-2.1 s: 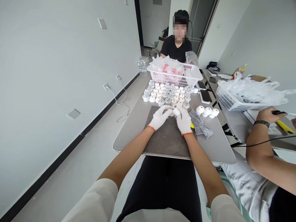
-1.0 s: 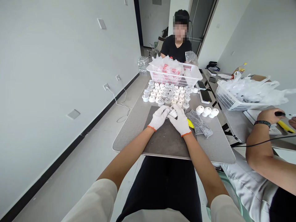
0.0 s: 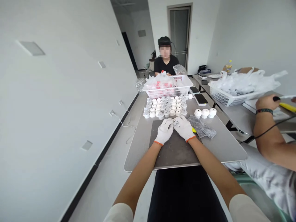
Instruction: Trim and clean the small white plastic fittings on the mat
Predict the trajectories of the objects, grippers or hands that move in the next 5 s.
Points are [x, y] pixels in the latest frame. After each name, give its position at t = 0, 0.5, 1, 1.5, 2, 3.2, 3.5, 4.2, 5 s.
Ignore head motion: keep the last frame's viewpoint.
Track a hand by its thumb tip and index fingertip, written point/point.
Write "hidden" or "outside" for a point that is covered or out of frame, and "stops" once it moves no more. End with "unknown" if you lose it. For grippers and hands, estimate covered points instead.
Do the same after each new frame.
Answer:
left hand: [171, 125]/[174, 122] [175, 127]/[177, 121] [170, 129]/[171, 124] [171, 129]/[171, 124] [171, 129]/[172, 126] [173, 129]/[171, 128] [174, 130]/[170, 126] [170, 126]/[169, 127] [167, 127]/[167, 128]
right hand: [227, 115]/[226, 127] [183, 120]/[180, 125] [198, 122]/[197, 132] [198, 121]/[196, 131] [200, 125]/[197, 133] unknown

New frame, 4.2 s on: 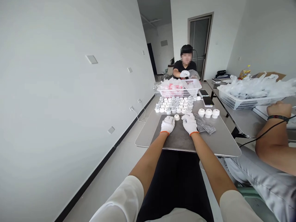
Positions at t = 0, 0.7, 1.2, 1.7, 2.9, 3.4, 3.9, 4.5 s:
left hand: [174, 120]/[173, 121] [171, 120]/[171, 121] [170, 120]/[171, 121] [169, 119]/[171, 120] [173, 121]/[170, 119] [173, 121]/[170, 119] [170, 119]/[171, 120] [174, 107]/[176, 106]
right hand: [186, 119]/[183, 121] [185, 120]/[182, 118] [185, 120]/[183, 119] [184, 118]/[182, 120] [185, 118]/[182, 124] [184, 119]/[182, 123] [178, 121]/[178, 121] [175, 112]/[175, 113]

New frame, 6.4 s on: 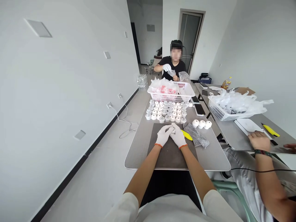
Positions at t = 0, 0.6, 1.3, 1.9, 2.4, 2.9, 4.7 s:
left hand: [172, 129]/[172, 127] [168, 125]/[169, 129] [170, 127]/[171, 129] [170, 127]/[171, 128] [170, 128]/[170, 130] [169, 128]/[169, 132] [171, 129]/[170, 134]
right hand: [250, 136]/[246, 140] [234, 141]/[235, 142] [178, 125]/[176, 124] [236, 141]/[237, 144] unknown

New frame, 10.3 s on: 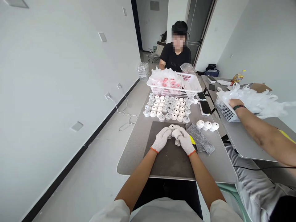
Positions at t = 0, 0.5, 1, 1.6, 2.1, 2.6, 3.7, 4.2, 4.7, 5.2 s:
white plastic fitting: [176, 133] [179, 133] [177, 135] [175, 136] [174, 136] [173, 135] [179, 133] [171, 134] [161, 128] [161, 128]
white plastic fitting: [172, 127] [172, 127] [172, 127] [172, 127] [172, 127] [172, 127] hidden hidden [171, 128] [178, 129]
left hand: [170, 131]/[171, 135] [173, 133]/[173, 131] [171, 132]/[171, 134] [171, 133]/[170, 132] [170, 131]/[170, 132] [173, 134]/[172, 129] [170, 132]/[171, 127] [174, 138]/[173, 127] [164, 128]/[161, 123] [162, 127]/[160, 123]

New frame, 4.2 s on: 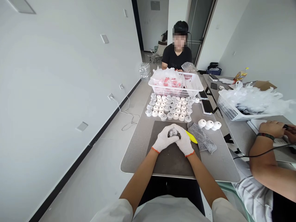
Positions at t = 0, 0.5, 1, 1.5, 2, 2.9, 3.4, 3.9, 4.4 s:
white plastic fitting: [173, 133] [163, 127] stops
white plastic fitting: hidden [173, 127] [180, 128] [177, 127] [174, 134] [171, 134] stops
yellow utility knife: [191, 138] [191, 138] [191, 138] [191, 138] [189, 137] [187, 136] [187, 136] [187, 137] [184, 143]
left hand: [176, 137]/[175, 126] [166, 127]/[163, 122] [164, 126]/[162, 122] [171, 131]/[173, 129] [173, 132]/[173, 135] [171, 127]/[171, 135] [171, 127]/[172, 136] [170, 126]/[169, 135] [169, 125]/[169, 133]
right hand: [174, 136]/[173, 127] [171, 131]/[173, 122] [183, 123]/[174, 123] [176, 127]/[175, 124] unknown

